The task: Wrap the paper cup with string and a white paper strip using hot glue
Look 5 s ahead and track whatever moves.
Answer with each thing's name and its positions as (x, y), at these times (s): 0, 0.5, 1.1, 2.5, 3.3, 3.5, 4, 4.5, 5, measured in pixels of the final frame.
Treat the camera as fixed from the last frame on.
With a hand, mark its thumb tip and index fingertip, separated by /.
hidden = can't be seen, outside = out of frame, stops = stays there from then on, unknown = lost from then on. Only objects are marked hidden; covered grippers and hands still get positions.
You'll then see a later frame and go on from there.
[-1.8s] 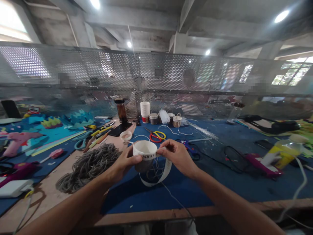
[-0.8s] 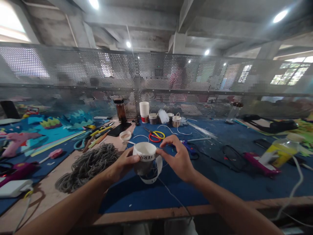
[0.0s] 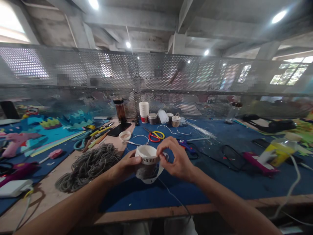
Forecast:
right hand: (163, 154)/(159, 154) (167, 156)/(157, 154) (168, 149)/(157, 148) (163, 150)/(155, 150) (158, 159)/(148, 155) (160, 153)/(152, 152) (159, 155)/(154, 152) (156, 154)/(155, 153) (154, 157)/(152, 153)

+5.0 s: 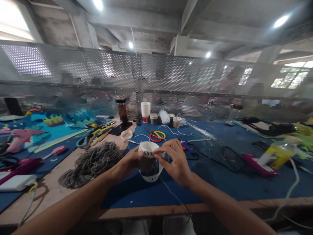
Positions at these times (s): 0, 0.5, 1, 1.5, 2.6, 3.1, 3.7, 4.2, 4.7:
string-wrapped paper cup: (148, 157) (147, 157) (147, 154) (146, 151) (154, 150) (154, 151) (154, 151) (150, 147) (144, 146)
white printed paper strip: (159, 170) (160, 166) (159, 166) (162, 165) (166, 167) (167, 168) (167, 168) (162, 164) (158, 165)
blue hot glue gun: (189, 148) (189, 148) (183, 144) (179, 143) (190, 147) (190, 147) (190, 147) (180, 143) (182, 143)
left hand: (145, 153)/(152, 149) (147, 158)/(152, 148) (148, 158)/(150, 146) (142, 147)/(150, 143) (155, 153)/(157, 143) (153, 154)/(157, 143) (155, 155)/(157, 143) (154, 154)/(151, 139) (149, 158)/(143, 136)
right hand: (156, 155)/(154, 152) (173, 140)/(171, 138) (185, 147)/(189, 146) (181, 143)/(184, 143) (162, 150)/(165, 151) (163, 150)/(165, 152) (162, 151)/(165, 153) (183, 141)/(186, 142) (183, 144)/(188, 148)

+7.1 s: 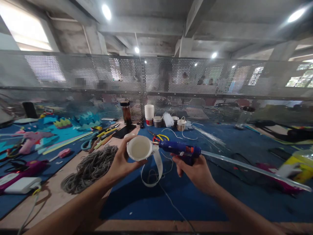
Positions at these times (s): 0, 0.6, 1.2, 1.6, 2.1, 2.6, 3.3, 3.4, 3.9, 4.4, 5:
string-wrapped paper cup: (139, 149) (140, 150) (140, 150) (146, 155) (147, 157) (147, 156) (148, 157) (149, 159) (148, 158) (146, 156) (150, 164)
white printed paper strip: (159, 166) (159, 166) (158, 166) (160, 174) (158, 173) (162, 172) (160, 175) (159, 177) (161, 172) (160, 172) (157, 182)
blue hot glue gun: (182, 150) (182, 154) (183, 152) (174, 143) (172, 145) (175, 144) (170, 145) (169, 145) (176, 144) (170, 157) (162, 153)
left hand: (146, 158)/(138, 137) (146, 159)/(138, 138) (147, 160)/(139, 139) (152, 164)/(144, 142) (153, 167)/(147, 146) (154, 165)/(146, 145) (154, 164)/(147, 145) (154, 165)/(147, 146) (154, 165)/(147, 146) (155, 162)/(147, 144) (159, 171)/(153, 151)
right hand: (174, 157)/(174, 162) (174, 160)/(177, 160) (174, 157)/(178, 162) (158, 160)/(163, 156) (158, 158)/(160, 156) (162, 153)/(163, 157) (157, 160)/(159, 156) (158, 161)/(158, 156) (164, 153)/(163, 154) (163, 161)/(160, 156) (161, 163)/(159, 166)

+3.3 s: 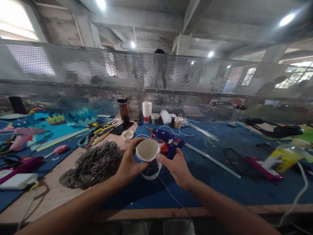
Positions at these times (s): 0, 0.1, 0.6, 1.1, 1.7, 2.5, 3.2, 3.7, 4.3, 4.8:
string-wrapped paper cup: (147, 151) (148, 153) (148, 152) (145, 150) (149, 158) (150, 152) (148, 148) (154, 150) (160, 148) (160, 150)
white printed paper strip: (159, 168) (158, 169) (160, 165) (159, 165) (156, 174) (159, 166) (161, 162) (165, 169) stops
blue hot glue gun: (169, 139) (168, 139) (174, 138) (169, 150) (161, 147) (178, 137) (185, 148) (191, 150) stops
left hand: (154, 158)/(146, 140) (153, 159)/(147, 141) (154, 159)/(147, 141) (155, 156)/(146, 139) (158, 164)/(152, 146) (156, 160)/(151, 143) (153, 158)/(147, 139) (158, 163)/(153, 142) (151, 156)/(157, 155) (152, 157)/(155, 156)
right hand: (157, 154)/(158, 150) (157, 155)/(157, 150) (163, 147)/(162, 149) (162, 154)/(159, 150) (160, 157)/(158, 159) (166, 144)/(166, 141) (190, 152)/(189, 147) (156, 164)/(157, 138) (161, 159)/(165, 139) (162, 161)/(163, 141)

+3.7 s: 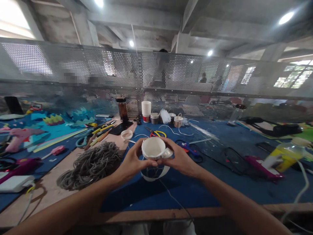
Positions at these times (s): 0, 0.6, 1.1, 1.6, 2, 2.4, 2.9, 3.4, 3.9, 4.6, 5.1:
string-wrapped paper cup: (153, 151) (160, 149) (159, 150) (160, 150) (160, 151) (160, 150) (160, 152) (160, 150) (158, 154) stops
left hand: (158, 164)/(153, 142) (150, 157)/(156, 156) (152, 158)/(155, 157) (148, 156)/(154, 153) (149, 158)/(154, 158) (146, 158)/(152, 155) (147, 157)/(151, 156) (147, 156)/(150, 154) (142, 158)/(151, 161) (146, 159)/(151, 159) (144, 157)/(150, 158)
right hand: (156, 164)/(157, 138) (161, 159)/(165, 139) (161, 162)/(163, 141) (161, 160)/(165, 140) (162, 162)/(164, 141) (161, 161)/(164, 141) (161, 162)/(163, 142) (161, 162)/(163, 142) (163, 165)/(161, 146) stops

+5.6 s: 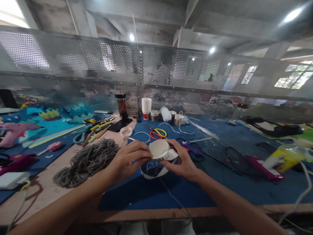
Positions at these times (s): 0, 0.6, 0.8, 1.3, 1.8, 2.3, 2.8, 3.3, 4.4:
left hand: (148, 157)/(153, 157) (148, 158)/(153, 158) (150, 158)/(154, 159) (148, 157)/(153, 158) (149, 158)/(154, 158) (152, 158)/(157, 157) (154, 158)/(158, 159) (157, 160)/(159, 160) (158, 160)/(160, 161)

